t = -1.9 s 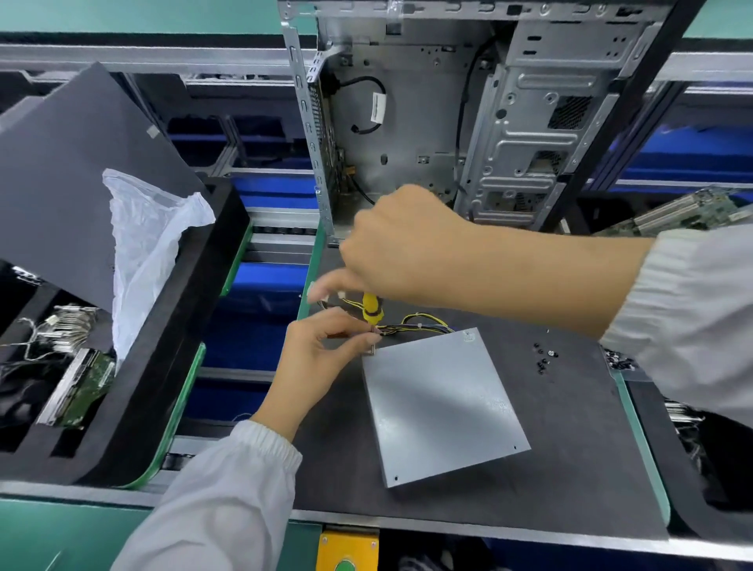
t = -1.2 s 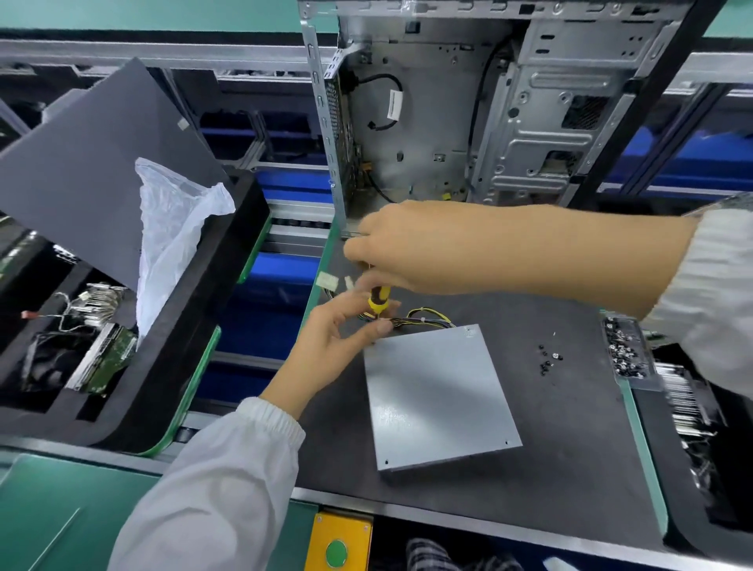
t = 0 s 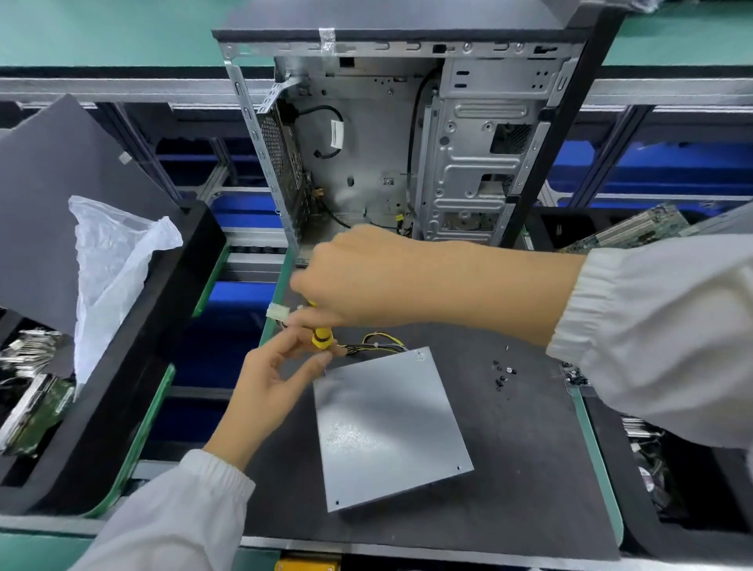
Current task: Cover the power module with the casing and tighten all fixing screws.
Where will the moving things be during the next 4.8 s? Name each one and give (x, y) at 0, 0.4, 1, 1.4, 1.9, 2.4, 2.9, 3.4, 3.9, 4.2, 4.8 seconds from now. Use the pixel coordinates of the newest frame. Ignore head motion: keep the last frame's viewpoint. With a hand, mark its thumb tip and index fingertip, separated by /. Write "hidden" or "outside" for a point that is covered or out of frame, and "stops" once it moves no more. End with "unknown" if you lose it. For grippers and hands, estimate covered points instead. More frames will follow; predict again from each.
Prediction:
yellow and black screwdriver: (321, 334) (310, 332) (307, 336) (457, 262) (579, 329) (569, 334) (565, 333) (510, 328) (507, 335) (511, 340) (497, 322)
left hand: (335, 357)/(332, 344) (327, 347)/(334, 339) (326, 350)/(335, 355) (443, 339)/(437, 313) (516, 340)/(499, 330) (511, 347)/(506, 341) (484, 295)/(481, 293) (408, 343)/(411, 340) (419, 343)/(420, 347) (422, 346)/(423, 349) (408, 352)/(418, 353)
right hand: (288, 302)/(315, 280) (294, 294)/(276, 287) (281, 304)/(282, 293) (459, 219)/(454, 230) (581, 301)/(580, 307) (567, 307)/(565, 313) (565, 305)/(563, 314) (511, 302)/(505, 309) (507, 307)/(503, 314) (513, 312)/(505, 318) (502, 290)/(493, 296)

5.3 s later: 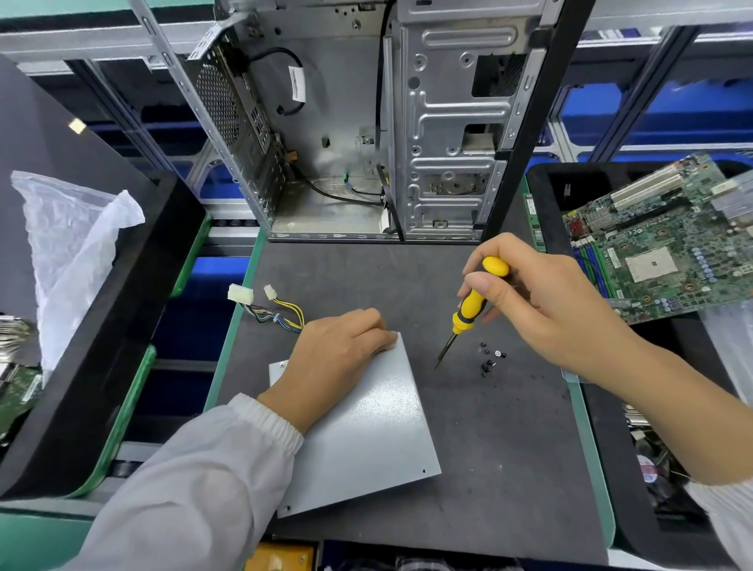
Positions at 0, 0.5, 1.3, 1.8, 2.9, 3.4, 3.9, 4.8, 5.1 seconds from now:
yellow and black screwdriver: (467, 312) (435, 287) (433, 301) (406, 291) (450, 269) (446, 274) (418, 277) (404, 285) (400, 280)
right hand: (473, 271)/(467, 277) (448, 244)/(445, 248) (446, 267)/(444, 259) (392, 269)/(406, 257) (476, 221)/(472, 225) (468, 227)/(463, 228) (417, 231)/(428, 230) (392, 250)/(409, 246) (353, 257)/(423, 228)

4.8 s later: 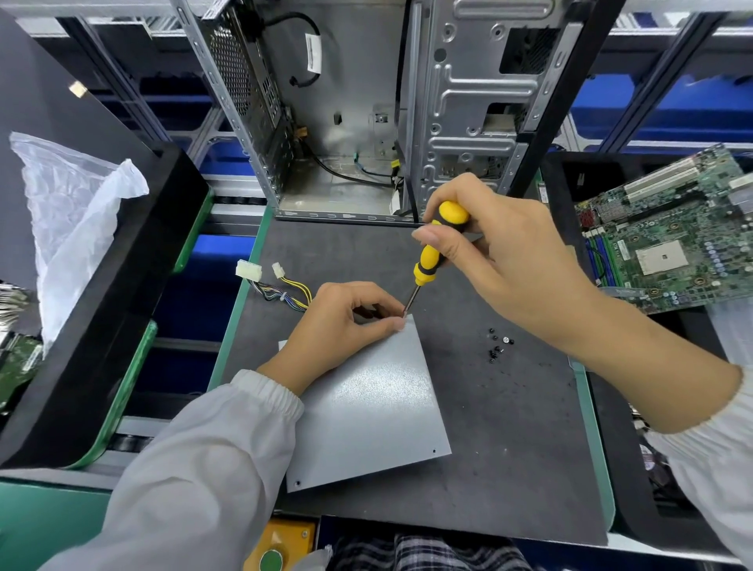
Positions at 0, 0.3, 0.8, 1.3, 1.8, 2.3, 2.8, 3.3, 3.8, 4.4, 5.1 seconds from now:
yellow and black screwdriver: (428, 263) (424, 257) (418, 258) (396, 256) (403, 258) (418, 258) (415, 262) (423, 264) (401, 260) (419, 266) (392, 264)
left hand: (401, 321)/(401, 315) (406, 319)/(400, 319) (408, 314)/(397, 316) (412, 293)/(414, 285) (410, 286)/(420, 287) (418, 290)/(416, 275) (425, 295)/(430, 291) (417, 294)/(420, 291) (413, 291)/(411, 286) (419, 296)/(422, 283) (410, 299)/(404, 295)
right hand: (420, 225)/(434, 223) (378, 231)/(448, 205) (378, 237)/(426, 206) (397, 246)/(373, 234) (399, 233)/(391, 225) (385, 225)/(440, 203) (355, 224)/(442, 190) (381, 227)/(458, 196) (391, 256)/(376, 234) (374, 236)/(451, 200) (396, 246)/(381, 234)

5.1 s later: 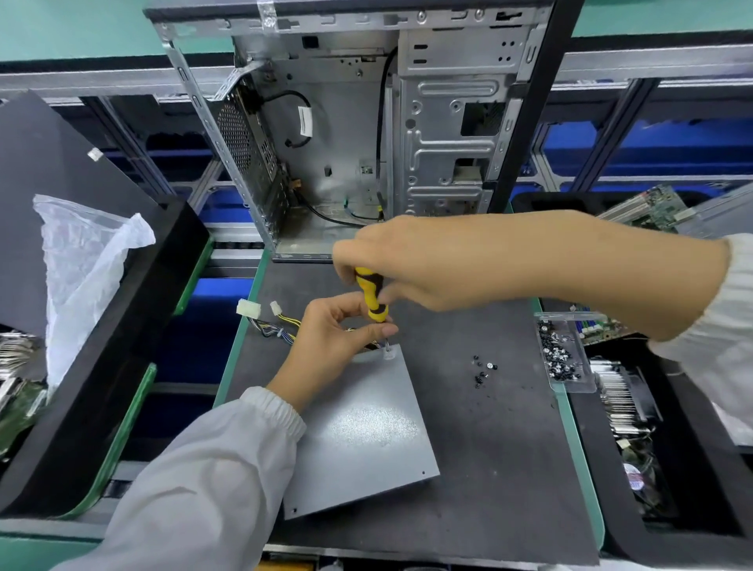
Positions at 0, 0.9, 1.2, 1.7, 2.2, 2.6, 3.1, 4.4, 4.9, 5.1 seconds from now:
yellow and black screwdriver: (374, 299) (470, 351) (466, 350) (511, 397) (526, 478) (523, 483) (502, 467) (515, 485) (487, 476) (484, 474)
left hand: (394, 331)/(389, 326) (414, 351)/(412, 346) (398, 360)/(407, 343) (414, 450)/(411, 450) (432, 471)/(428, 474) (437, 469)/(434, 469) (431, 468)/(431, 472) (428, 464)/(430, 459) stops
right hand: (377, 284)/(364, 274) (458, 338)/(474, 322) (461, 335)/(472, 322) (534, 376)/(529, 364) (565, 471)/(555, 443) (562, 474)/(559, 446) (531, 453)/(528, 432) (550, 477)/(547, 446) (508, 471)/(506, 441) (507, 470)/(505, 441)

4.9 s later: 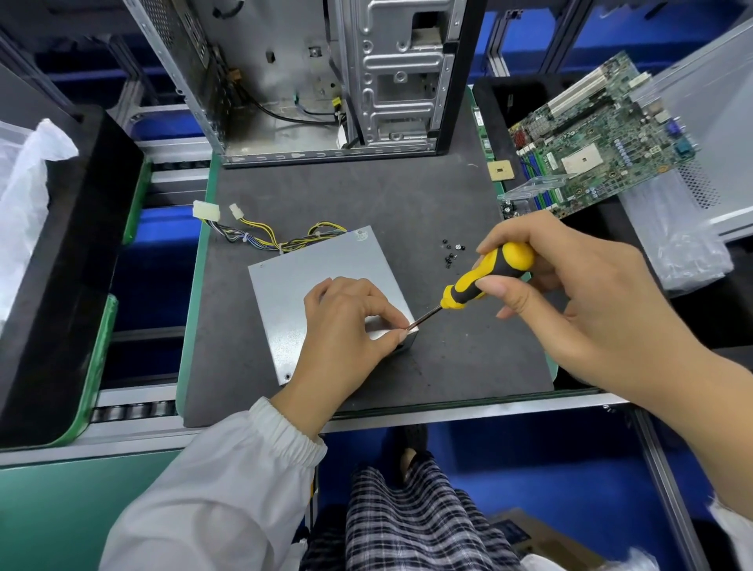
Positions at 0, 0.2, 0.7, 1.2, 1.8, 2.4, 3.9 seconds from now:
yellow and black screwdriver: (466, 288) (463, 287) (441, 277) (402, 281) (412, 277) (419, 273) (417, 267)
left hand: (406, 320)/(409, 318) (406, 319)/(407, 318) (404, 323)/(406, 322) (421, 319)/(416, 308) (425, 300)/(418, 295) (436, 287)/(434, 244) (417, 267)/(438, 260)
right hand: (485, 277)/(482, 257) (484, 276)/(481, 256) (417, 258)/(494, 246) (375, 256)/(391, 227) (367, 251)/(413, 235) (386, 227)/(422, 222) (417, 243)/(386, 232)

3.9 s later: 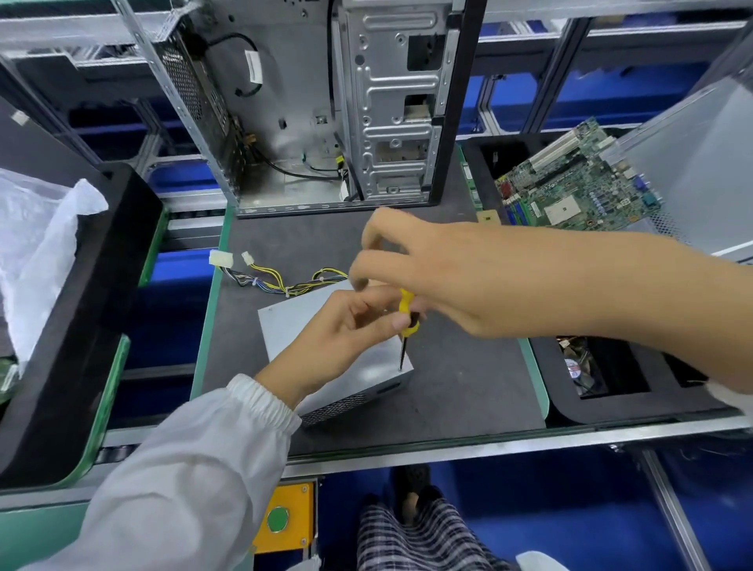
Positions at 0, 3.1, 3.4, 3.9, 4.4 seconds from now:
yellow and black screwdriver: (408, 316) hidden (333, 311) (280, 357) (269, 387)
small metal screw: (401, 369) (401, 385) hidden hidden hidden
small metal screw: hidden hidden (314, 326) (297, 403) (294, 413)

